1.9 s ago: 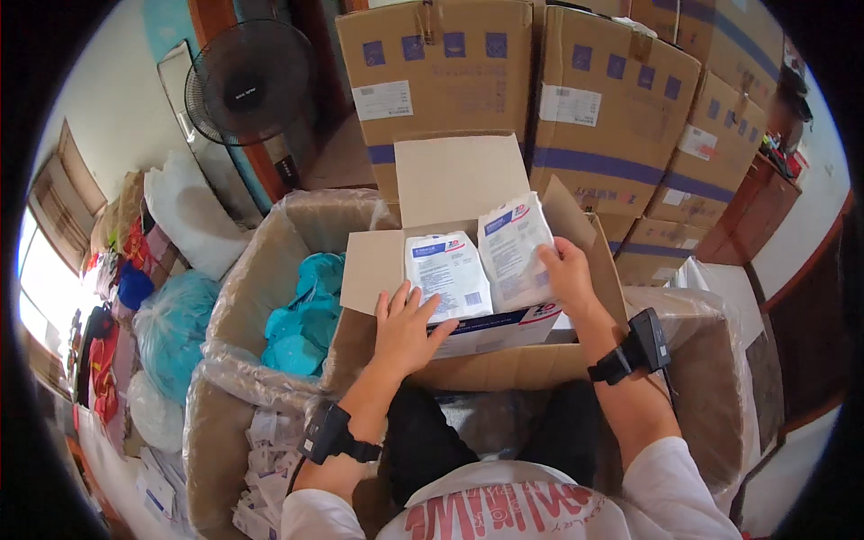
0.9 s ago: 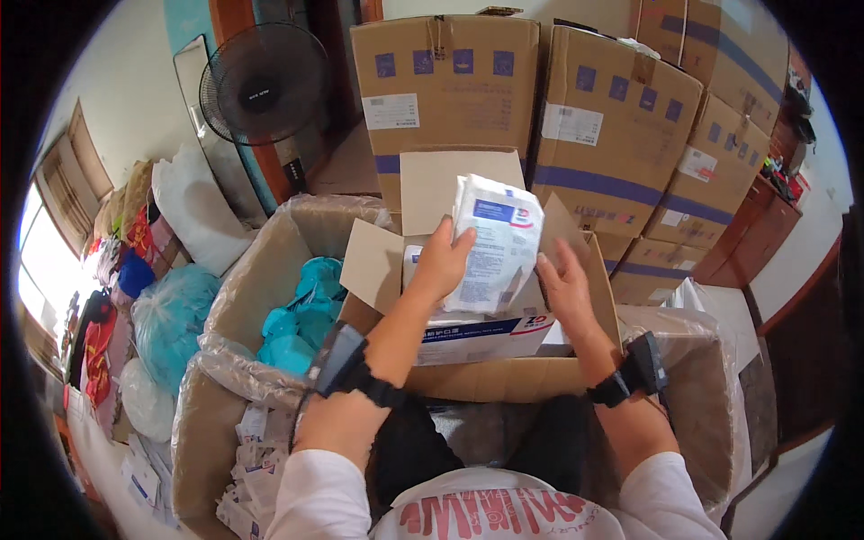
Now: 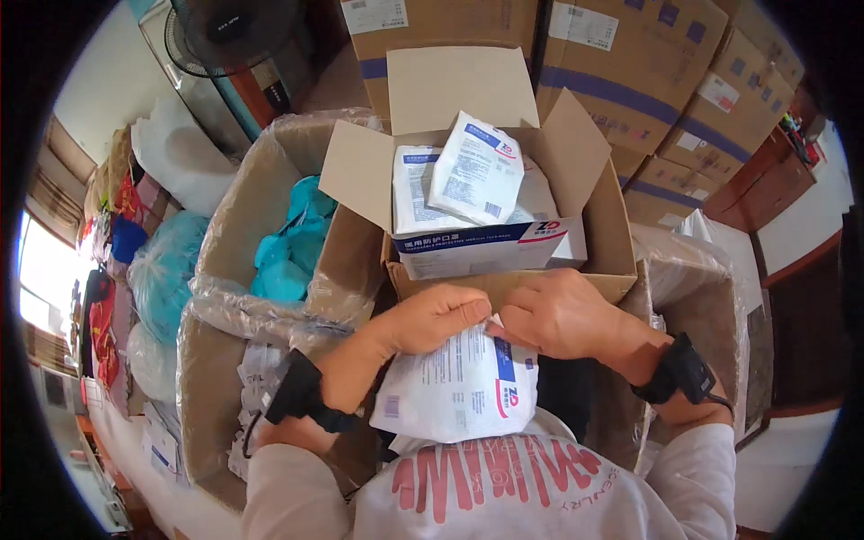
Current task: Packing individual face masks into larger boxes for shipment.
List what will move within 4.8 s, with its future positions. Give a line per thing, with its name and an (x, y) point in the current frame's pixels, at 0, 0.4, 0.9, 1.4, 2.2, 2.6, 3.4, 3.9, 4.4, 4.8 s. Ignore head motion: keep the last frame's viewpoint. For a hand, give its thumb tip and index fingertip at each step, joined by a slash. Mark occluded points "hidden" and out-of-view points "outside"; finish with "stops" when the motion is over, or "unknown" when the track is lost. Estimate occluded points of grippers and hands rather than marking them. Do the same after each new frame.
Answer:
white mask packet: (456, 383) (382, 314) (428, 320) (420, 311) (409, 342) (390, 324) hidden hidden hidden hidden
teal folded face mask: hidden (423, 293) (473, 313) (497, 351) (482, 387) (465, 379) (539, 331) (608, 249) (451, 272) (481, 275)
teal folded face mask: hidden hidden hidden hidden hidden (422, 289) (503, 227) (448, 251) (489, 263) (487, 271)
left hand: (486, 314)/(478, 329) (397, 243)/(401, 256) (430, 270)/(426, 267) (408, 286)/(407, 278) (431, 287)/(431, 277) (389, 282)/(393, 274) (296, 310)/(304, 296) (437, 262)/(447, 255) (480, 306)/(482, 275) (482, 298)/(485, 293)
right hand: (503, 335)/(520, 323) (516, 393)/(538, 379) (476, 313)/(483, 292) (480, 286)/(483, 290) (436, 331)/(453, 325) (441, 312)/(441, 315) (545, 249)/(531, 249) (637, 237)/(615, 229) (537, 257)/(538, 238) (523, 288)/(524, 267)

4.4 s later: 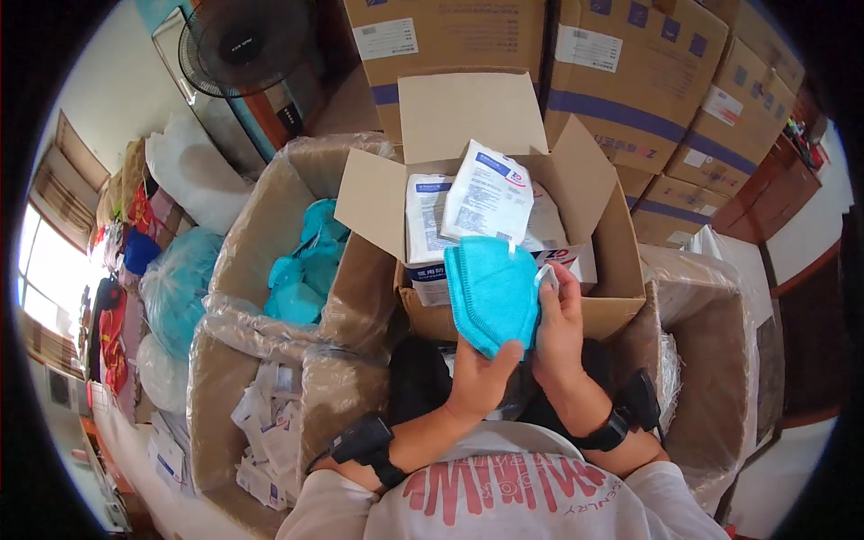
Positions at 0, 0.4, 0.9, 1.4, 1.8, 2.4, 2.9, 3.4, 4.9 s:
teal folded face mask: (462, 300) (490, 301) (502, 276) (468, 269) (369, 229) (494, 329) (514, 340) (463, 322) (483, 414)
teal folded face mask: (498, 292) (497, 298) (502, 276) (468, 269) (369, 229) (500, 329) (514, 342) (486, 353) (483, 414)
left hand: (489, 333)/(491, 302) (491, 324)/(494, 320) (496, 344)/(502, 295) (471, 290)/(486, 283) (362, 240)/(395, 234) (493, 372)/(501, 362) (472, 330)/(486, 296) (496, 374)/(506, 367) (463, 367)/(472, 355)
right hand: (545, 284)/(547, 265) (532, 314)/(533, 293) (545, 269)/(520, 276) (509, 312)/(496, 324) (517, 337)/(508, 356) (523, 373)/(504, 359) (483, 375)/(482, 360) (522, 362)/(519, 348) (543, 397)/(540, 389)

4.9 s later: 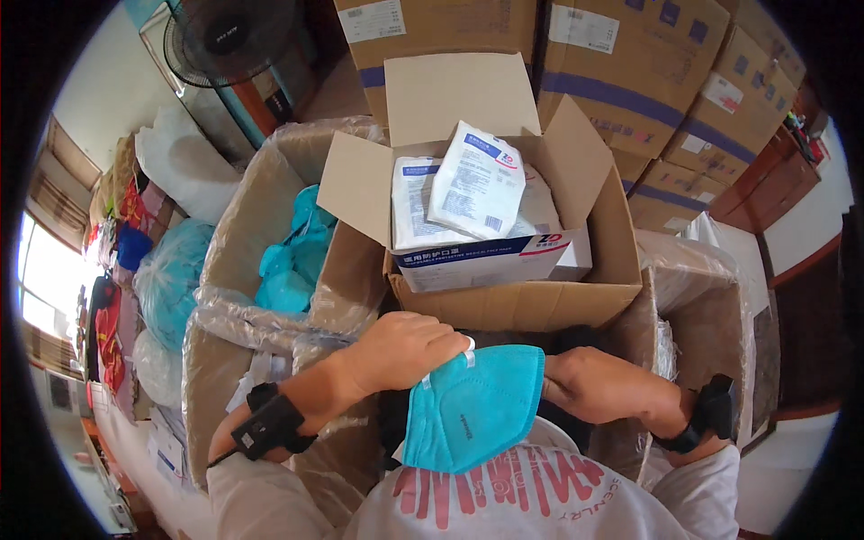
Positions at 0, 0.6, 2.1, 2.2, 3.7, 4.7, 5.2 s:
teal folded face mask: (473, 408) (405, 236) (485, 429) (478, 429) (489, 251) (440, 301) (304, 176)
teal folded face mask: (473, 408) (405, 236) (485, 429) (478, 429) (489, 251) (440, 301) (304, 176)
left hand: (451, 358)/(461, 346) (438, 252)/(468, 256) (459, 387)/(470, 373) (453, 388)/(463, 373) (361, 250)/(366, 235) (452, 238)/(447, 245) (261, 125)/(278, 142)
right hand: (535, 391)/(532, 382) (548, 278)/(526, 298) (517, 429)/(504, 411) (518, 431)/(505, 415) (521, 275)/(516, 277) (516, 302)/(517, 299) (443, 333)/(462, 326)

